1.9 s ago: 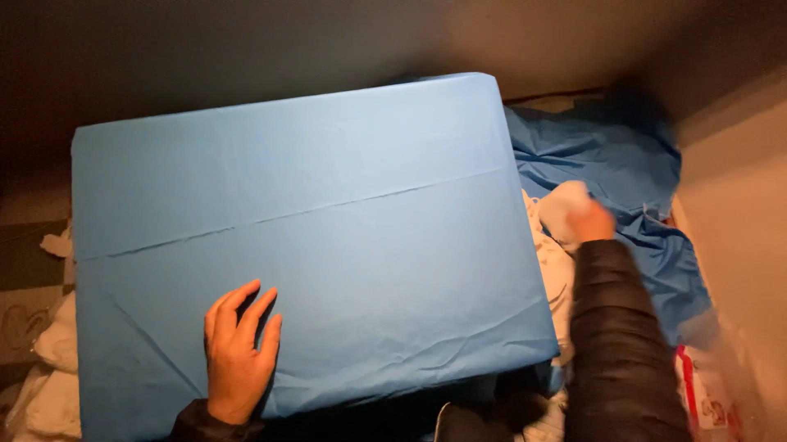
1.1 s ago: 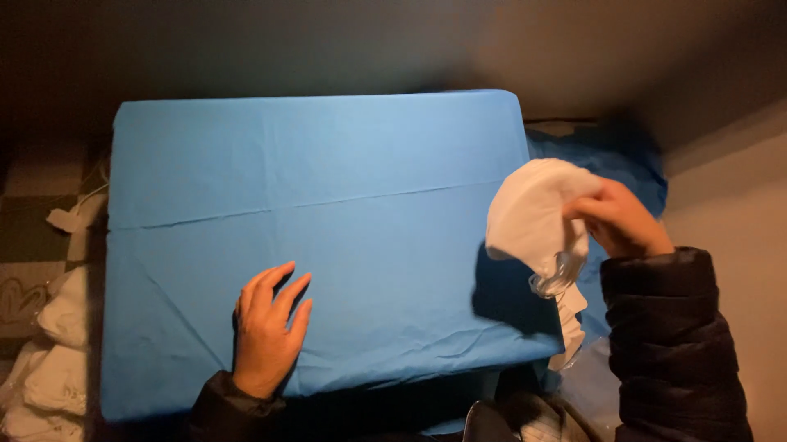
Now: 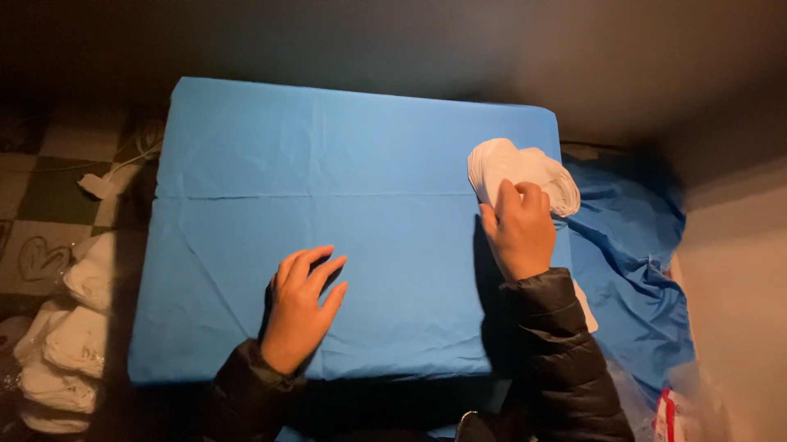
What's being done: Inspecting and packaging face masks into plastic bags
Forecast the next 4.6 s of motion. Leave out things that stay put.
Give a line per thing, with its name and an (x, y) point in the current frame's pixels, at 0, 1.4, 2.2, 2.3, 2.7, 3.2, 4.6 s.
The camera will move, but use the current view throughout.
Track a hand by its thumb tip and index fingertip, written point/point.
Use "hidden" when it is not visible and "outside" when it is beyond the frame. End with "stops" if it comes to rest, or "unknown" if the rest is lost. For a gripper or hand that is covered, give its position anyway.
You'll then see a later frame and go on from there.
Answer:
white folded face mask: (526, 179) (390, 223) (391, 220) (391, 220) (391, 220) (391, 220) hidden
white folded face mask: hidden (524, 187) (524, 187) (524, 187) (524, 182) (519, 183) (388, 221)
left hand: (342, 282)/(343, 260) (340, 232)/(320, 191) (335, 226)/(332, 218) (334, 225)/(332, 216) (333, 226)/(333, 217) (345, 235)/(334, 204) (328, 229)/(335, 220)
right hand: (485, 209)/(505, 199) (432, 237)/(430, 211) (463, 221)/(464, 204) (480, 209)/(493, 191) (498, 206)/(509, 192) (532, 231)/(528, 205) (432, 235)/(416, 220)

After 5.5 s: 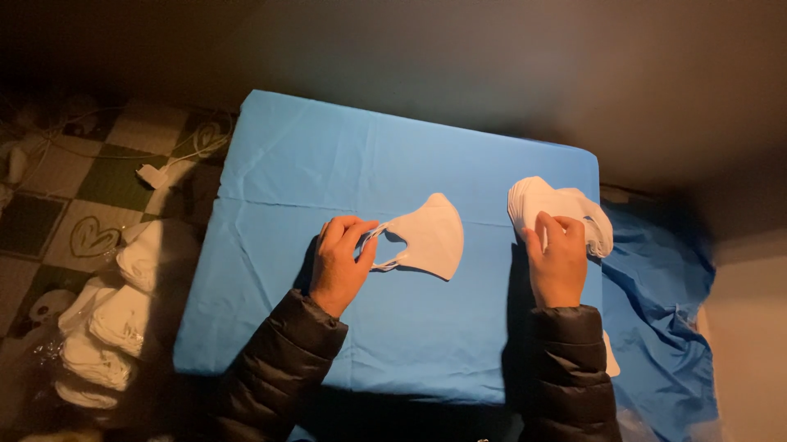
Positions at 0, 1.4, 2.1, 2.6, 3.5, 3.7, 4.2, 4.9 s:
white folded face mask: (558, 215) (557, 213) (429, 241) (428, 237) (428, 232) (428, 232) (428, 232) hidden
white folded face mask: hidden hidden (560, 225) (560, 225) (559, 218) (555, 219) (439, 258) (430, 241)
left hand: (373, 238)/(375, 227) (375, 241)/(377, 227) (380, 247)/(379, 218) (372, 242)/(379, 229) (376, 241)/(378, 229) (378, 243)/(377, 226) (395, 278)/(387, 216) (379, 242)/(380, 227)
right hand: (525, 231)/(540, 217) (561, 229)/(574, 199) (471, 259)/(477, 228) (466, 253)/(462, 228) (533, 234)/(546, 225) (568, 233)/(567, 230) (480, 271)/(478, 251) (465, 258)/(461, 232)

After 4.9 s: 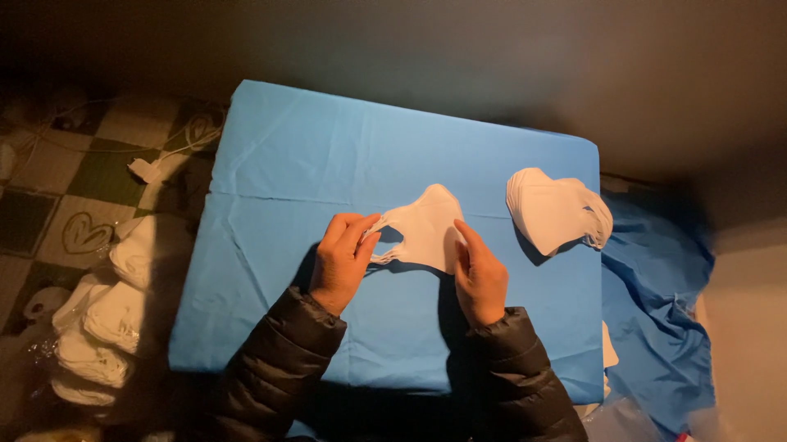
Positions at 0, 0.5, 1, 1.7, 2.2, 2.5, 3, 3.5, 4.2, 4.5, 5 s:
white folded face mask: (558, 215) (558, 215) (558, 215) (544, 210) (440, 247) (428, 235) (420, 232) (413, 232) (406, 233) stops
left hand: (375, 233)/(376, 218) (372, 239)/(372, 222) (376, 236)/(369, 217) (376, 236)/(370, 216) (395, 274)/(371, 196) (384, 241)/(381, 210) (375, 234)/(376, 218) (373, 242)/(377, 222) (377, 236)/(374, 221) stops
right hand: (462, 249)/(458, 222) (452, 237)/(448, 222) (515, 225)/(543, 202) (555, 217)/(555, 211) (493, 272)/(490, 257) (469, 245)/(478, 218) (464, 245)/(465, 216) (453, 239)/(452, 225) (519, 225)/(534, 217) (520, 225)/(536, 215) (532, 223)/(538, 211)

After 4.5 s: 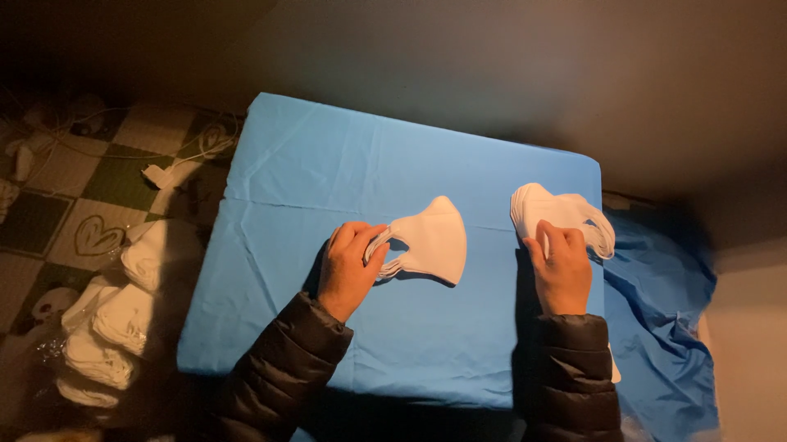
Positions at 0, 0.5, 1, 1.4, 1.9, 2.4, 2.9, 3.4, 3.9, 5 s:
white folded face mask: (562, 221) (562, 221) (562, 221) (563, 224) (582, 211) (441, 246) (433, 243) stops
left hand: (385, 244)/(383, 229) (383, 244)/(384, 230) (383, 244)/(384, 230) (384, 245)/(384, 230) (387, 249)/(384, 223) (392, 258)/(374, 211) (384, 248)/(388, 230) stops
right hand: (526, 239)/(541, 229) (538, 237)/(544, 226) (546, 239)/(551, 219) (541, 240)/(544, 226) (603, 246)/(600, 234) (479, 267)/(483, 242) (472, 265)/(472, 233) (468, 263)/(466, 236) (489, 253)/(491, 231) (542, 236)/(551, 216)

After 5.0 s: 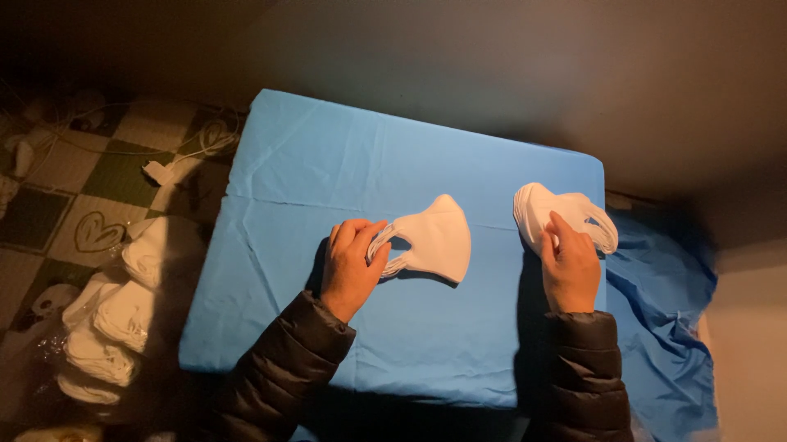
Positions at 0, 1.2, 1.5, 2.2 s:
white folded face mask: (563, 222) (438, 247) (433, 244) (432, 240)
right hand: (544, 235)/(554, 215) (478, 266)/(480, 232) (473, 266)/(470, 235) (470, 264)/(462, 238)

